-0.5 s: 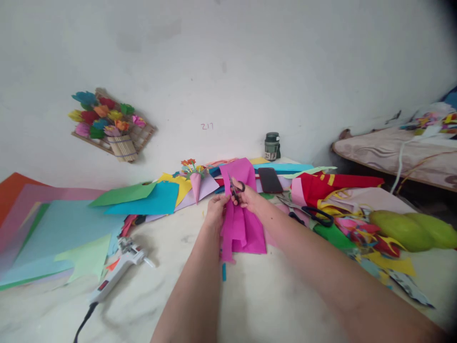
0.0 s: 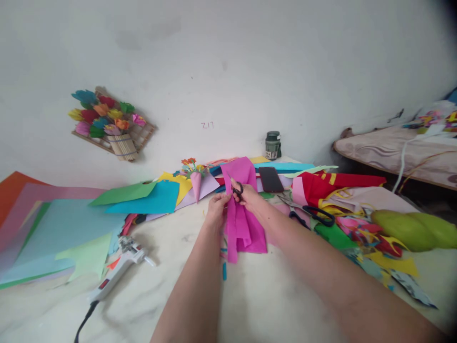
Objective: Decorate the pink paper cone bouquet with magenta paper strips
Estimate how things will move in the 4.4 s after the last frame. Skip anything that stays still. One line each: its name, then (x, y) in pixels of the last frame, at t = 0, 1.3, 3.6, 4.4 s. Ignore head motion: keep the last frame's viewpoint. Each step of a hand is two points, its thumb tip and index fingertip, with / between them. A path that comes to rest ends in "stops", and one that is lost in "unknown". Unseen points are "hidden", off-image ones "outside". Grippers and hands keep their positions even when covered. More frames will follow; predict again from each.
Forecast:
small black-handled scissors: (236, 191) (236, 186) (232, 191) (234, 204)
magenta paper sheet: (247, 214) (247, 214) (240, 196) (242, 192)
magenta paper strip: (232, 229) (234, 230) (226, 211) (224, 207)
left hand: (233, 196)/(227, 200) (235, 198)/(229, 201) (223, 195)/(224, 199) (228, 203)/(227, 207)
right hand: (231, 179)/(233, 190) (232, 172)/(231, 187) (225, 193)/(228, 192) (228, 211)/(228, 201)

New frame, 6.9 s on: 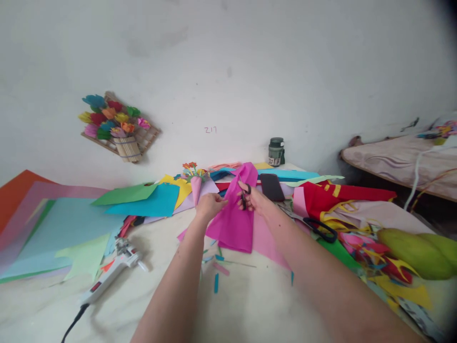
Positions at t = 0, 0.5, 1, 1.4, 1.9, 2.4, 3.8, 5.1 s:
small black-handled scissors: (243, 192) (253, 189) (247, 192) (247, 195) (249, 194) (253, 189) (249, 189) (244, 185)
magenta paper strip: (222, 205) (228, 209) (229, 213) (234, 210) (233, 217) (241, 218) (240, 220) (233, 223)
left hand: (226, 202)/(222, 207) (235, 207)/(230, 212) (241, 203)/(233, 208) (240, 187)/(236, 192) (239, 196)/(233, 201) (247, 199)/(242, 204) (247, 203)/(243, 207) (237, 205)/(233, 209)
right hand: (240, 183)/(238, 195) (245, 180)/(249, 193) (241, 184)/(242, 195) (240, 186)/(240, 196) (243, 185)/(244, 197) (250, 179)/(248, 192) (242, 180)/(243, 191) (239, 177)/(238, 189)

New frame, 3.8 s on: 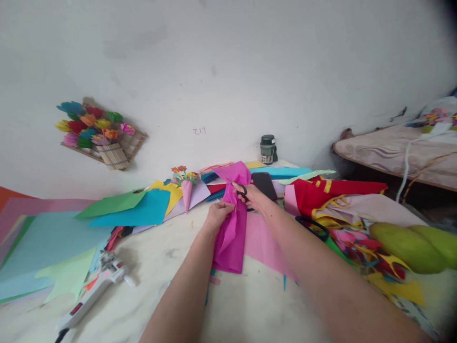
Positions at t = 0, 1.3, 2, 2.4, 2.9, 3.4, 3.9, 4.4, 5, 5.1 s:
small black-handled scissors: (240, 191) (234, 187) (233, 186) (233, 187) (233, 193) (233, 196) (225, 199) (229, 217) stops
magenta paper strip: (231, 224) (224, 228) (226, 228) (221, 229) (200, 228) (197, 230) (193, 224) (176, 220) (162, 286) (164, 281)
left hand: (238, 206)/(234, 210) (228, 208)/(223, 213) (230, 211)/(226, 215) (226, 210)/(222, 215) (207, 207)/(207, 210) (204, 207)/(207, 212) (193, 197)/(194, 200) (187, 191)/(183, 196) (192, 232)/(192, 230) (194, 237)/(190, 224)
right hand: (233, 182)/(235, 193) (229, 178)/(229, 191) (229, 177)/(230, 187) (229, 176)/(227, 187) (227, 185)/(228, 200) (223, 191)/(226, 199) (219, 204)/(226, 203) (209, 196)/(210, 197) (188, 205)/(193, 209) (190, 203)/(194, 209)

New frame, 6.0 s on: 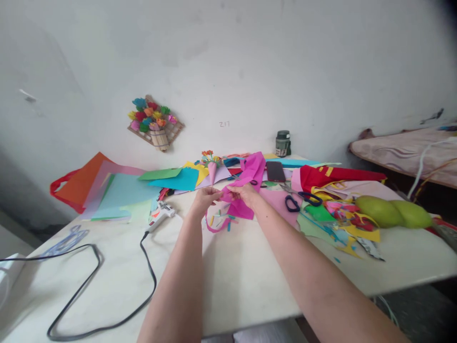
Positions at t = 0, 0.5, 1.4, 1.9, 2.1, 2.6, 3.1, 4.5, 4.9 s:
magenta paper strip: (208, 221) (205, 221) (204, 220) (209, 224) (205, 220) (201, 222) (200, 221) (200, 220) (202, 228)
left hand: (225, 192)/(220, 196) (223, 196)/(220, 194) (222, 192)/(224, 202) (225, 197)/(225, 204) (224, 200)/(224, 201) (221, 201)/(216, 202) (225, 200)/(221, 202) (221, 199)/(221, 201) (225, 201)/(220, 208)
right hand: (227, 188)/(228, 188) (229, 193)/(230, 192) (230, 198)/(227, 195) (228, 199)/(225, 196) (228, 198)/(225, 195) (232, 194)/(231, 192) (228, 197)/(226, 194) (225, 198)/(226, 196) (224, 199)/(223, 197)

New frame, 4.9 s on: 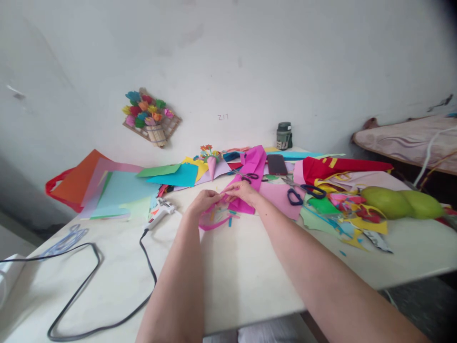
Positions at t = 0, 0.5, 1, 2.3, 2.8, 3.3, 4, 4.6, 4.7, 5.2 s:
magenta paper strip: (202, 224) (202, 224) (202, 223) (202, 223) (202, 218) (203, 218) (202, 215) stops
left hand: (225, 196)/(220, 203) (225, 194)/(222, 201) (225, 194)/(222, 199) (223, 194)/(222, 199) (223, 197)/(220, 200) (225, 199)/(219, 201) (217, 194)/(218, 192) stops
right hand: (224, 194)/(223, 192) (225, 185)/(228, 192) (226, 183)/(230, 191) (227, 189)/(228, 189) (229, 184)/(234, 192) (232, 193)/(229, 193) (234, 190)/(229, 187) (231, 187)/(231, 188) (232, 183)/(232, 188) (233, 184)/(243, 191)

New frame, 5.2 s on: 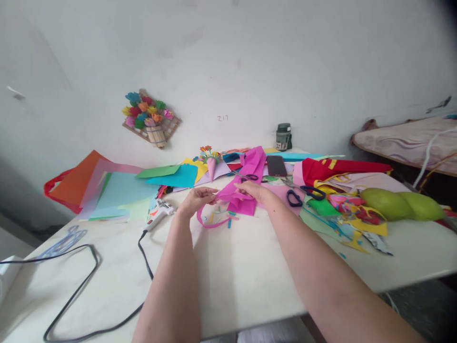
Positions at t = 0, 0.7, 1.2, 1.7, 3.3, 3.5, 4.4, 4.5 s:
magenta paper strip: (199, 213) (199, 214) (198, 215) (199, 224) (206, 221) (206, 221) (203, 220) (201, 221)
left hand: (217, 197)/(218, 192) (216, 197)/(217, 193) (215, 199)/(218, 195) (227, 202)/(219, 209) (226, 195)/(220, 200) (225, 194)/(219, 199) (218, 198)/(217, 200) (218, 198)/(218, 199)
right hand: (233, 185)/(242, 192) (228, 193)/(241, 197) (230, 196)/(240, 199) (229, 199)/(235, 201) (227, 200)/(228, 201) (230, 195)/(226, 198) (225, 190)/(232, 195) (226, 191)/(233, 195)

